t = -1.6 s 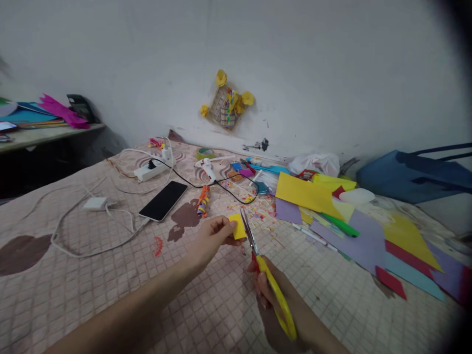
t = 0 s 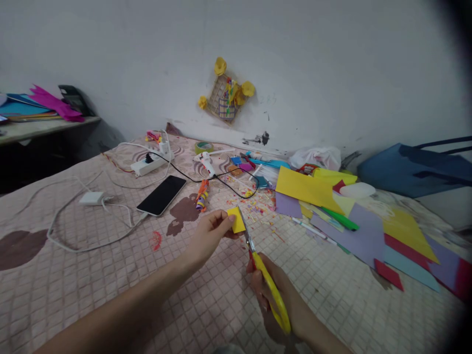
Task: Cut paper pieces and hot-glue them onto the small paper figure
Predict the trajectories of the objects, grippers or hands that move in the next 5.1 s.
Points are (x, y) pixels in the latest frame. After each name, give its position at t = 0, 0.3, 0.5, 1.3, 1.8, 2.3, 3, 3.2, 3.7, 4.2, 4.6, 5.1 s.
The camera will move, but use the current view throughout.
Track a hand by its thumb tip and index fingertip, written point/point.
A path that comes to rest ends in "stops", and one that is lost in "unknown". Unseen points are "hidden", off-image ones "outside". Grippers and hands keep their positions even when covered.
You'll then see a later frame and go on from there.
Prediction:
red and yellow handled scissors: (257, 262) (257, 260) (260, 255) (278, 242) (282, 238) (276, 240) (283, 243) (271, 258) (261, 268) stops
small yellow paper piece: (236, 220) (236, 220) (237, 222) (252, 260) (256, 254) (253, 259) (244, 233) (235, 220) (228, 211) stops
left hand: (239, 217)/(232, 227) (238, 217)/(233, 227) (240, 218)/(234, 229) (257, 255)/(250, 261) (257, 254)/(250, 259) (251, 252)/(247, 257) (245, 233)/(240, 236) (233, 219)/(231, 221) (224, 211)/(225, 213) stops
right hand: (250, 271)/(249, 279) (249, 268)/(251, 280) (260, 259)/(252, 274) (259, 251)/(264, 246) (262, 247)/(268, 242) (258, 251)/(263, 248) (285, 248)/(267, 254) (292, 260)/(261, 283) (280, 265)/(256, 300) (277, 265)/(248, 295) (277, 264)/(251, 296) (276, 267)/(252, 299)

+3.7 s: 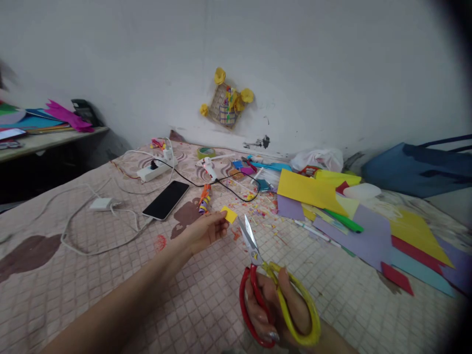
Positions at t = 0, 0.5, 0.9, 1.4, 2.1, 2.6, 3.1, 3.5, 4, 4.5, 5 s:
small yellow paper piece: (229, 214) (229, 215) (230, 217) (229, 214) (230, 215) (234, 222) (231, 223) (231, 223) (231, 225) (235, 227) (235, 228)
left hand: (226, 214)/(227, 216) (226, 214)/(226, 217) (227, 216)/(227, 218) (226, 214)/(226, 216) (227, 214)/(226, 216) (237, 227)/(232, 224) (236, 229)/(230, 226) (234, 229)/(229, 226) (235, 232)/(231, 229) (236, 229)/(231, 231) (236, 229)/(231, 233)
right hand: (280, 267)/(257, 301) (278, 267)/(250, 296) (278, 265)/(253, 297) (277, 268)/(253, 300) (278, 267)/(251, 297) (276, 271)/(250, 297) (274, 272)/(256, 298) (274, 273)/(257, 301) (272, 279)/(253, 306) (272, 276)/(254, 302) (270, 281)/(255, 303)

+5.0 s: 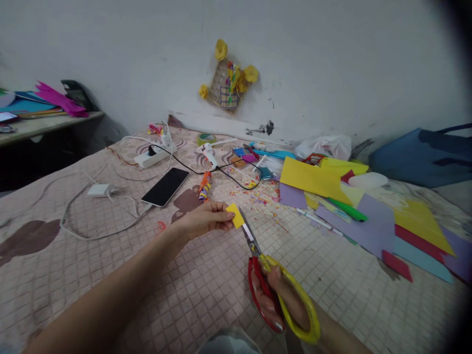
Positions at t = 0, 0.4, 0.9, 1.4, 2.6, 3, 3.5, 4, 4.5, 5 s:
red and yellow handled scissors: (260, 259) (259, 260) (259, 260) (258, 262) (308, 223) stops
small yellow paper piece: (235, 215) (234, 217) (236, 221) (237, 225) (243, 232) (245, 232) (253, 246) (248, 236) (254, 247) (255, 236)
left hand: (236, 216)/(231, 220) (235, 217)/(231, 219) (237, 223)/(231, 224) (236, 226)/(232, 226) (244, 233)/(241, 236) (246, 233)/(242, 235) (256, 246)/(246, 249) (253, 231)/(243, 237) (255, 236)/(249, 249) (255, 238)/(249, 231)
right hand: (271, 267)/(255, 287) (270, 270)/(253, 291) (270, 270)/(252, 289) (268, 273)/(250, 290) (322, 219)/(319, 216) (333, 219)/(330, 223) (253, 249)/(258, 254) (285, 222)/(285, 222) (259, 252)/(254, 249) (258, 242)/(260, 243)

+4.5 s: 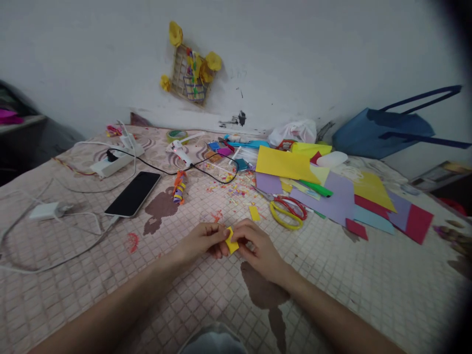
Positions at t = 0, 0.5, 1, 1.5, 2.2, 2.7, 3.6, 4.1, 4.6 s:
small yellow paper piece: (232, 241) (232, 230) (234, 234) (230, 232) (231, 230) (230, 234) stops
left hand: (231, 230)/(227, 243) (232, 232)/(226, 226) (233, 232)/(230, 229) (236, 239)/(230, 230) (233, 235)/(229, 240) (234, 237)/(228, 243) (238, 242)/(231, 246) (237, 239)/(231, 245) (232, 229)/(230, 242)
right hand: (236, 245)/(231, 243) (235, 235)/(238, 236) (234, 233)/(239, 235) (234, 233)/(236, 236) (233, 233)/(236, 238) (233, 233)/(236, 240) (236, 234)/(239, 243) stops

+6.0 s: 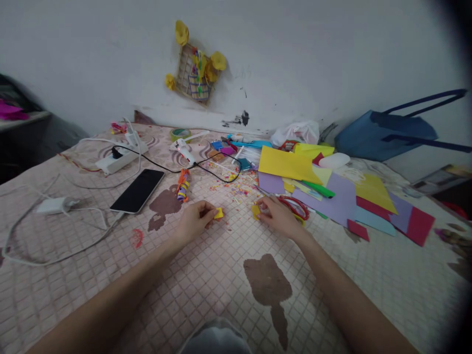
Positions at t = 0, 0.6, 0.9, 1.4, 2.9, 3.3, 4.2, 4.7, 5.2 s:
small yellow paper piece: (219, 213) (238, 216) (246, 214) stops
small yellow paper piece: (256, 210) (270, 208) (275, 206) (256, 224) stops
left hand: (221, 211)/(216, 215) (238, 216)/(235, 217) (243, 213)/(239, 215) (255, 218)/(250, 224) (255, 227)/(245, 222) (256, 227)/(249, 223) (257, 227)/(251, 235) (260, 233)/(254, 240) (255, 224)/(250, 236)
right hand: (260, 215)/(257, 206) (268, 211)/(269, 205) (270, 208)/(273, 211) (260, 224)/(252, 216) (261, 218)/(258, 227) (255, 223)/(257, 231) (257, 222)/(258, 231) (258, 221)/(259, 233) (256, 225)/(257, 233)

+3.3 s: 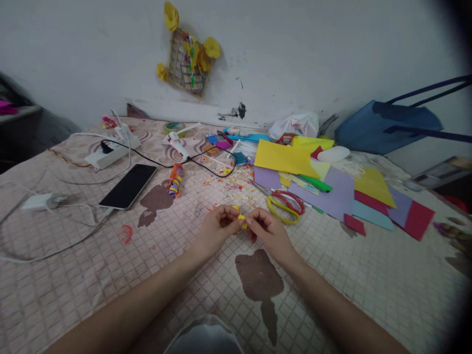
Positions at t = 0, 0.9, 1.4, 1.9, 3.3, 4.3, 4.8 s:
left hand: (247, 223)/(240, 219) (248, 223)/(243, 231) (251, 229)/(245, 236) (246, 220)/(242, 232) stops

